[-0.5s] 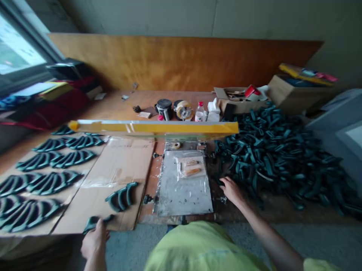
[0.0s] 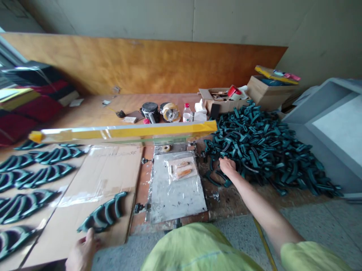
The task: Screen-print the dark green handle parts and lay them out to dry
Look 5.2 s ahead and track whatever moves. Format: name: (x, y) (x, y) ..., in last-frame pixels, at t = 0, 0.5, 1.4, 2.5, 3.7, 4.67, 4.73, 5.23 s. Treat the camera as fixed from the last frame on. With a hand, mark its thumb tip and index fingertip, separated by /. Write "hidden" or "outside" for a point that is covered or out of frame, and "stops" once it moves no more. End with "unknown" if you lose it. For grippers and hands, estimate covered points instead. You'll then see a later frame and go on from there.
screen-printing frame with green mesh and yellow edge: (144, 135) (144, 135) (158, 176) (169, 188) (167, 134) stops
small squeegee: (170, 133) (170, 133) (170, 133) (172, 166) hidden hidden hidden hidden
dark green handle: (87, 234) (85, 226) (78, 230) stops
dark green handle: (219, 160) (195, 163) hidden hidden (160, 174) (79, 235) (74, 239) (69, 243)
dark green handle: hidden hidden hidden hidden hidden (214, 152) (208, 158) (184, 168)
right hand: (223, 161)/(221, 162) (199, 165)/(199, 161) (198, 148)/(197, 146) (183, 165)/(178, 168) (172, 182)/(173, 181) (211, 155)/(214, 153) (206, 159)/(208, 156) (184, 170)/(183, 169)

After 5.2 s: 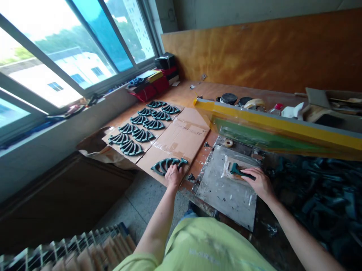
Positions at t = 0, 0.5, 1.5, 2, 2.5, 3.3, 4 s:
screen-printing frame with green mesh and yellow edge: (266, 133) (266, 133) (266, 133) (266, 133) (245, 157) (226, 178) hidden
small squeegee: hidden hidden (249, 133) (249, 133) (249, 133) (249, 133) (241, 156)
dark green handle: (182, 163) (181, 165) (196, 116) (195, 110) stops
dark green handle: (176, 163) (176, 164) (193, 114) (192, 109) stops
dark green handle: (171, 163) (171, 163) (190, 111) (188, 107) stops
dark green handle: (166, 164) (165, 163) (187, 110) (185, 107) stops
dark green handle: (161, 166) (160, 165) (183, 108) stops
dark green handle: (156, 169) (155, 168) (180, 108) stops
left hand: (181, 168)/(179, 169) (178, 170)/(169, 167) (194, 122)/(192, 119) (194, 117)/(191, 112) (190, 131)/(189, 129) (200, 154)/(202, 155) unknown

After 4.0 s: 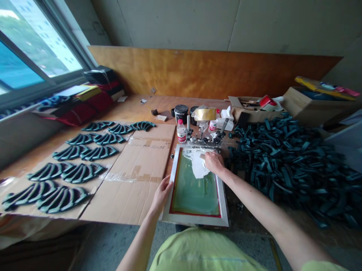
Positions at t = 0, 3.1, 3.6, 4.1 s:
small squeegee: (204, 157) (202, 141) (202, 157) (202, 167)
right hand: (208, 160)/(206, 159) (223, 159)/(224, 157) (204, 160)/(202, 161) (207, 168)/(202, 170)

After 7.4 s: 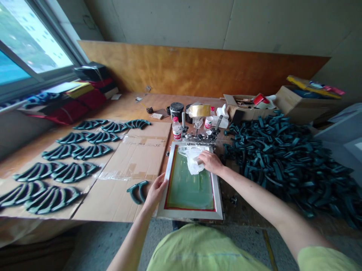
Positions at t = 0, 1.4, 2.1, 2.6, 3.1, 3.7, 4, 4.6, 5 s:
screen-printing frame with green mesh and yellow edge: (191, 181) (191, 129) (191, 129) (195, 130) (192, 172) (191, 180) (191, 180) (194, 170) (197, 129)
small squeegee: (200, 160) hidden hidden hidden (198, 137) (199, 162) (200, 159) (199, 136) (199, 136)
dark green handle: hidden (159, 189) (127, 196) stops
dark green handle: hidden hidden (215, 164) (200, 165) hidden hidden hidden hidden (199, 165)
left hand: (168, 180)/(166, 174) (155, 188)/(161, 196) unknown
right hand: (204, 163)/(201, 165) (206, 181)/(204, 178) (221, 156)/(220, 159) (205, 163)/(209, 161) unknown

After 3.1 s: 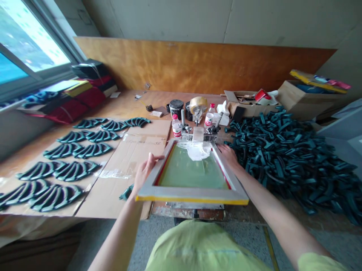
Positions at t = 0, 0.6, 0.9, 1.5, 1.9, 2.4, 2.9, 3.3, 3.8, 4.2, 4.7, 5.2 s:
screen-printing frame with green mesh and yellow edge: (192, 169) (191, 178) (191, 178) (194, 168) (196, 126) (202, 127) (202, 127) (202, 127) (192, 164) (190, 178) stops
small squeegee: (198, 134) (199, 159) (200, 156) (198, 134) (198, 134) (198, 134) (198, 134) (198, 134) (198, 134) (197, 145) (197, 160) (199, 138)
dark green handle: hidden hidden hidden hidden (200, 163) (140, 191) (118, 203) stops
dark green handle: hidden hidden hidden hidden hidden (223, 157) (227, 156) (202, 163) hidden hidden hidden hidden
left hand: (155, 155)/(163, 158) (169, 176)/(166, 171) (168, 176)/(166, 171) (158, 163)/(164, 163) (161, 140)/(168, 142) (138, 191)/(146, 196) (121, 204)/(123, 213) (138, 160)/(142, 163) (156, 150)/(165, 154) (169, 175)/(165, 169) (168, 175)/(166, 170) (160, 166)/(164, 163)

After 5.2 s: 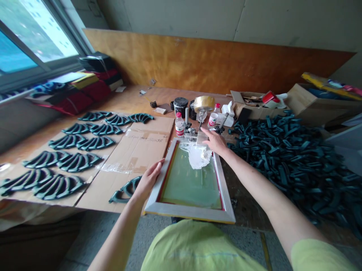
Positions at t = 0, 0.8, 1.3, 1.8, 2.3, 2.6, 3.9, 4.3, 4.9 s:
screen-printing frame with green mesh and yellow edge: (191, 181) (204, 128) stops
small squeegee: (202, 138) hidden hidden hidden hidden hidden (204, 130) stops
dark green handle: (143, 183) (143, 183) (143, 183) (143, 183) (143, 183) (143, 183) (148, 149) (145, 125) (144, 126)
dark green handle: (135, 186) (135, 186) (135, 186) (135, 186) (135, 186) (135, 186) (140, 148) (139, 124) (138, 127)
dark green handle: (127, 190) (127, 190) (127, 190) (127, 190) (127, 190) (127, 190) (132, 147) (132, 124) (133, 126)
dark green handle: (117, 197) (117, 197) (117, 197) (117, 197) (116, 193) (114, 196) (125, 148) (127, 125) (128, 127)
dark green handle: hidden (177, 179) (110, 210) (109, 205) (108, 201) (106, 203) (120, 151) (122, 127) (123, 128)
left hand: (161, 164)/(165, 161) (178, 177)/(182, 184) (110, 208)/(124, 213) (114, 203)/(119, 212) (123, 194)/(118, 202) (121, 200)/(114, 204) (146, 157)/(141, 154) (144, 130)/(140, 129) (149, 143)/(148, 141)
right hand: (205, 140)/(203, 129) (192, 181)/(188, 179) unknown

